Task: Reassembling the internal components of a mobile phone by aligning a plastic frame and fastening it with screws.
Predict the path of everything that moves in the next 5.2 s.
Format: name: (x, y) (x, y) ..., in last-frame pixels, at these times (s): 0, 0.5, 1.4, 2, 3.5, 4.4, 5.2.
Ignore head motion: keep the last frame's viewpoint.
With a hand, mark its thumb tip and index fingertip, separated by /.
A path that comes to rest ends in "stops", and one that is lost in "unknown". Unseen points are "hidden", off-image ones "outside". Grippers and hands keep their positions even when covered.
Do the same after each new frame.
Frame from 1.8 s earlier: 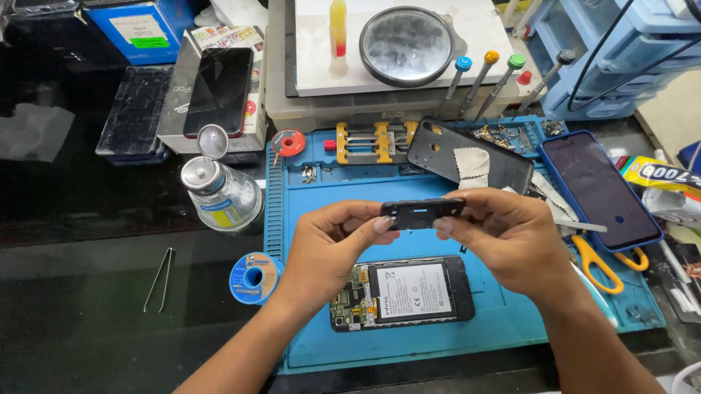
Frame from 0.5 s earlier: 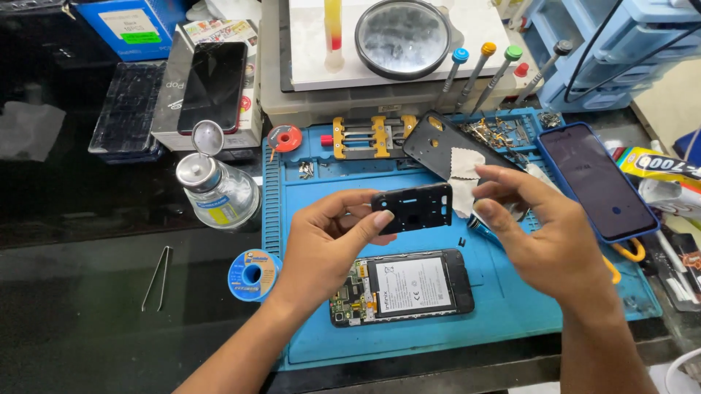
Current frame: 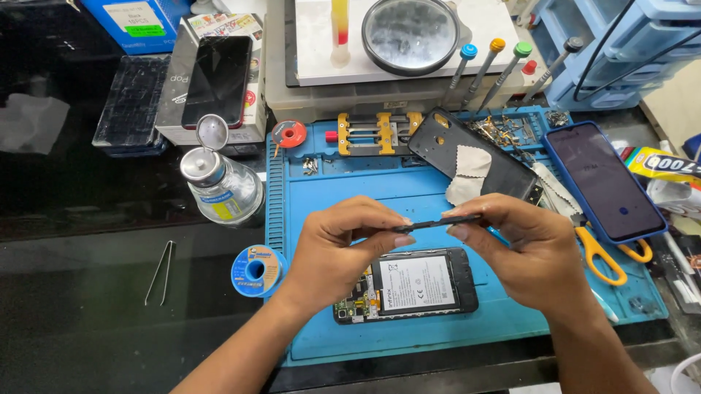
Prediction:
small black plastic frame: (436, 223) (402, 257) (354, 288) (355, 291) (379, 217) (396, 221) (394, 217)
opened Infinix phone with exposed battery: (405, 286) (405, 286) (405, 286) (396, 286) (417, 262) (415, 271) (400, 275)
left hand: (408, 243)/(409, 227) (331, 173)/(334, 153) (309, 168)/(323, 159) (324, 174)/(336, 165) (373, 212)/(376, 207) (369, 197)/(391, 199) (367, 196)/(385, 200)
right hand: (455, 232)/(456, 216) (417, 246)/(405, 206) (359, 312)/(341, 251) (366, 333)/(338, 246) (410, 222)/(392, 208) (427, 193)/(406, 218) (434, 193)/(438, 235)

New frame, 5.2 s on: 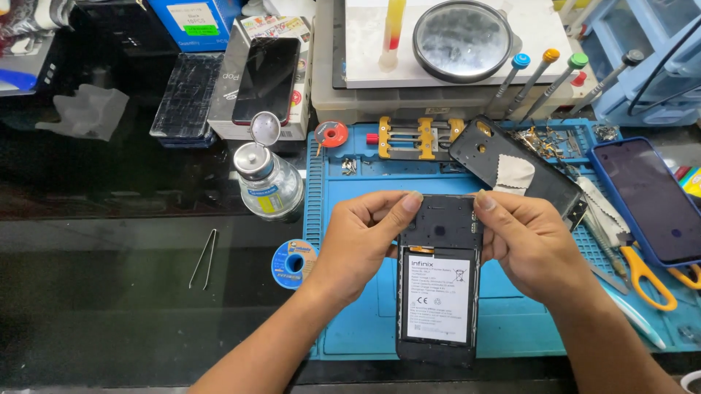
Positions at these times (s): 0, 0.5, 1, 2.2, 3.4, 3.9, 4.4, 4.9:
small black plastic frame: (439, 222) (448, 217) (441, 221) (457, 208) (521, 221) (531, 277) (491, 203) (453, 203)
opened Infinix phone with exposed battery: (438, 280) (450, 285) (439, 289) (443, 273) (463, 263) (464, 273) (459, 266) (438, 257)
left hand: (416, 199)/(431, 204) (427, 217)/(432, 169) (419, 215)/(431, 184) (438, 238)/(440, 185) (469, 276)/(470, 222) (479, 291)/(488, 253) (453, 248)/(447, 196) (436, 238)/(427, 175)
right hand: (482, 201)/(483, 243) (485, 191)/(451, 189) (453, 249)/(449, 198) (496, 227)/(474, 186) (547, 266)/(564, 199) (545, 316)/(585, 258) (515, 239)/(532, 183) (473, 232)/(471, 174)

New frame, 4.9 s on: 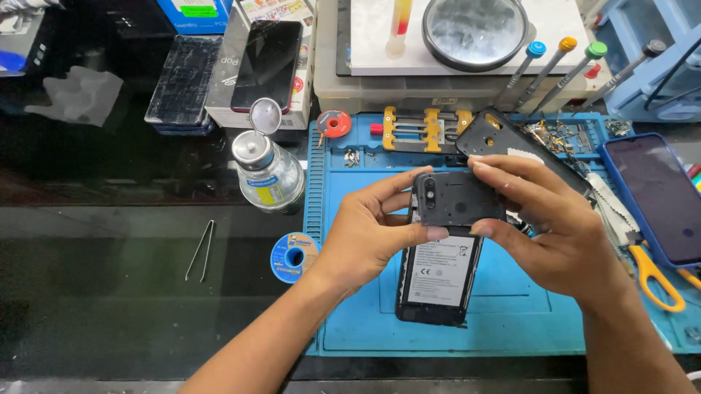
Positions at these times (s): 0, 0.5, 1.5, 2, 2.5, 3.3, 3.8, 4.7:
small black plastic frame: (460, 199) (460, 195) (459, 204) (458, 207) (453, 207) (446, 208) (444, 209) (520, 175)
left hand: (442, 235)/(433, 168) (429, 226)/(437, 179) (423, 196)/(438, 176) (420, 191)/(438, 178) (420, 192)/(436, 183) (418, 190)/(431, 187) (413, 182)/(429, 193) (435, 217)/(431, 183)
right hand: (480, 230)/(480, 169) (476, 211)/(488, 155) (468, 204)/(483, 161) (463, 205)/(478, 167) (459, 210)/(475, 171) (468, 205)/(463, 175) (467, 204)/(462, 178) (563, 154)/(553, 150)

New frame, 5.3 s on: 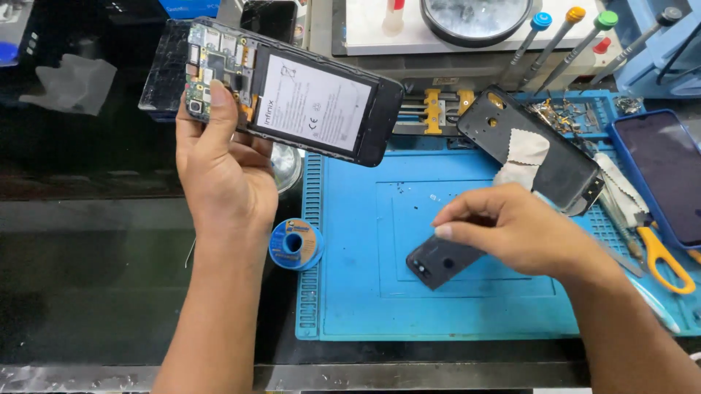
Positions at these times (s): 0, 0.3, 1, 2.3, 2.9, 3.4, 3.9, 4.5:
small black plastic frame: (444, 257) (440, 264) (436, 264) (436, 264) (436, 264) (441, 262) (448, 235) (443, 237)
opened Infinix phone with exposed battery: (291, 93) (266, 79) (285, 88) (230, 78) (308, 101) (345, 117) stops
black phone back cover: (529, 150) (529, 150) (539, 139) (558, 139) stops
small white cleaning cloth: (522, 158) (522, 158) (544, 152) (543, 161) stops
blue solder wire spool: (295, 244) (295, 244) (295, 244) (246, 263) (235, 262) (217, 260) stops
left hand: (215, 89)/(208, 77) (175, 87)/(169, 61) (207, 89)/(197, 72) (128, 93)/(124, 48) (225, 94)/(213, 77) (282, 107)/(259, 94) stops
right hand: (442, 230)/(437, 235) (440, 240)/(432, 243) (542, 181)/(541, 124) (256, 277)/(247, 247) (407, 278)/(386, 231) (467, 285)/(438, 242) (479, 232)/(459, 227) (474, 246)/(448, 225)

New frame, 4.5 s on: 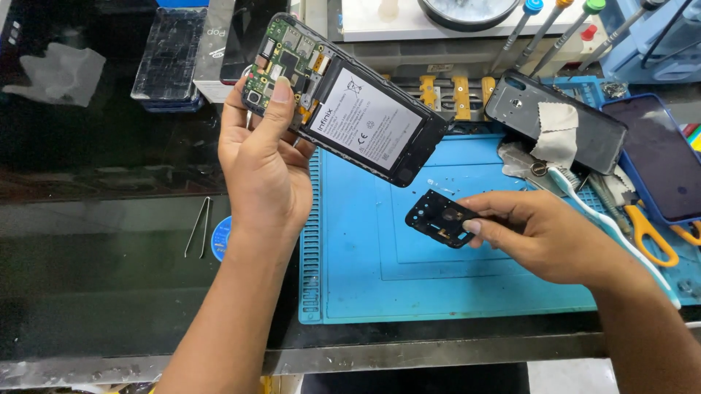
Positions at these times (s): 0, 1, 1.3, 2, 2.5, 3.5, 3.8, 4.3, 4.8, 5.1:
small black plastic frame: (442, 219) (467, 179) (438, 158) (442, 145) (438, 144) (428, 157) (424, 168) (423, 165) (435, 176) (434, 177)
opened Infinix phone with exposed battery: (345, 101) (418, 173) (424, 185) (435, 206) (443, 217) (439, 221) (437, 219) (435, 216) (443, 228) (441, 228)
left hand: (283, 87)/(259, 76) (378, 136)/(359, 128) (387, 143)/(370, 133) (399, 157)/(397, 121) (398, 149)/(413, 134) (411, 148)/(424, 141) (412, 147)/(424, 138) (411, 153)/(406, 108) (423, 163)/(439, 156) (424, 163)/(438, 158)
right hand: (472, 227)/(446, 208) (496, 186)/(508, 193) (477, 164)/(490, 152) (476, 155)/(486, 127) (474, 149)/(480, 138) (453, 165)/(460, 118) (449, 171)/(454, 130) (453, 171)/(451, 128) (465, 152)/(453, 147) (468, 155)/(453, 155)

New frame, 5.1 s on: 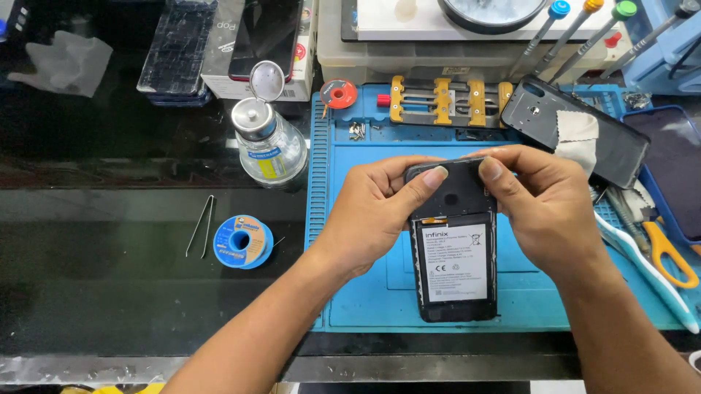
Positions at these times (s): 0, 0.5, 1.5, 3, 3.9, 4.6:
small black plastic frame: (450, 188) (450, 186) (463, 184) (518, 244) (504, 177) (502, 169)
opened Infinix phone with exposed battery: (453, 241) (452, 238) (466, 243) (512, 245) (478, 219) (479, 224)
left hand: (440, 173)/(454, 168) (438, 171)/(453, 166) (452, 192)/(457, 164) (494, 254)/(505, 227) (465, 196)/(466, 199) (468, 202)/(477, 186)
right hand: (485, 166)/(468, 165) (453, 193)/(453, 167) (499, 171)/(474, 171) (520, 261)/(522, 222) (540, 181)/(512, 150) (508, 189)/(512, 144)

